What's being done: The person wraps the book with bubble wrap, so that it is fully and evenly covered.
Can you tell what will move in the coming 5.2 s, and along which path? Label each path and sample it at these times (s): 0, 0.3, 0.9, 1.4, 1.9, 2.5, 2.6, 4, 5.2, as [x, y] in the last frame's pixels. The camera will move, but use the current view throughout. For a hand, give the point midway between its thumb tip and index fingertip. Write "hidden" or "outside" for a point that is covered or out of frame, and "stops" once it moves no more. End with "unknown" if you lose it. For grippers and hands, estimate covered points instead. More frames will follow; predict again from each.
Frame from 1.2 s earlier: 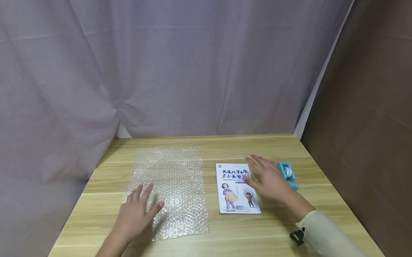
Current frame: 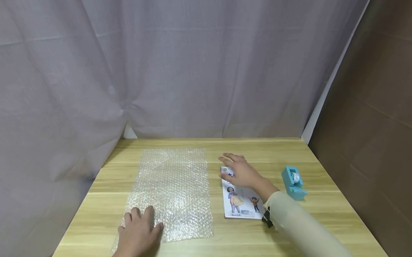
left hand: [166, 215] [166, 219] [167, 221] [167, 222] [167, 222] [165, 220] [165, 220] [146, 215] [139, 212]
right hand: [226, 165] [221, 165] [214, 167] [207, 169] [207, 170] [207, 168] [207, 168] [210, 177] [214, 181]

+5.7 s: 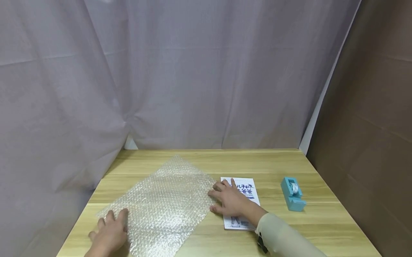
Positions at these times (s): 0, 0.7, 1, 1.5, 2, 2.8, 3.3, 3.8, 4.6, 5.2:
left hand: [133, 218] [147, 203] [156, 196] [166, 195] [172, 192] [185, 191] [194, 191] [205, 191] [221, 195] [230, 204]
right hand: [215, 199] [219, 196] [232, 194] [248, 196] [262, 206] [267, 213] [265, 215] stops

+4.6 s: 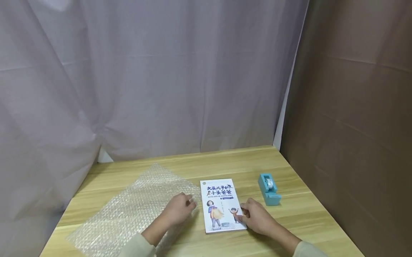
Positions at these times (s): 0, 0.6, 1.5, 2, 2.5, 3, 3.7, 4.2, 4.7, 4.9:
left hand: [202, 200] [210, 207] [213, 210] [215, 205] [215, 200] stops
right hand: [244, 214] [243, 213] [243, 214] [244, 215] [243, 214] [244, 207] [247, 202] stops

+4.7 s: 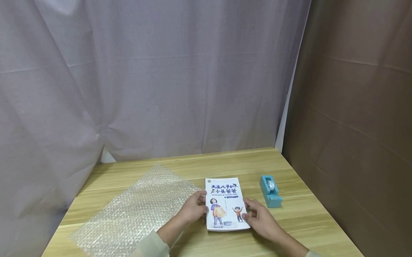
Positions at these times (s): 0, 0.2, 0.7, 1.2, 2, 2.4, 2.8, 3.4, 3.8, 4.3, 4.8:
white illustrated children's book: [225, 203] [224, 203] [220, 201] [214, 201] [204, 203] [200, 203] [196, 203] [190, 204] [185, 203] [177, 204] [170, 205]
left hand: [214, 200] [213, 200] [209, 199] [203, 199] [193, 200] [188, 200] [185, 199] [179, 199] [174, 199] [167, 201] [160, 201]
right hand: [249, 206] [248, 206] [246, 203] [242, 206] [231, 212] [226, 212] [222, 212] [217, 212] [211, 212] [203, 212] [195, 212]

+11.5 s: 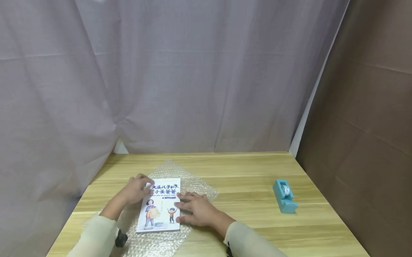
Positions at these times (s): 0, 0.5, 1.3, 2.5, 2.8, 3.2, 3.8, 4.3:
left hand: [162, 186] [158, 178] [158, 176] [168, 173] [167, 181] [167, 188] [171, 189] [177, 189]

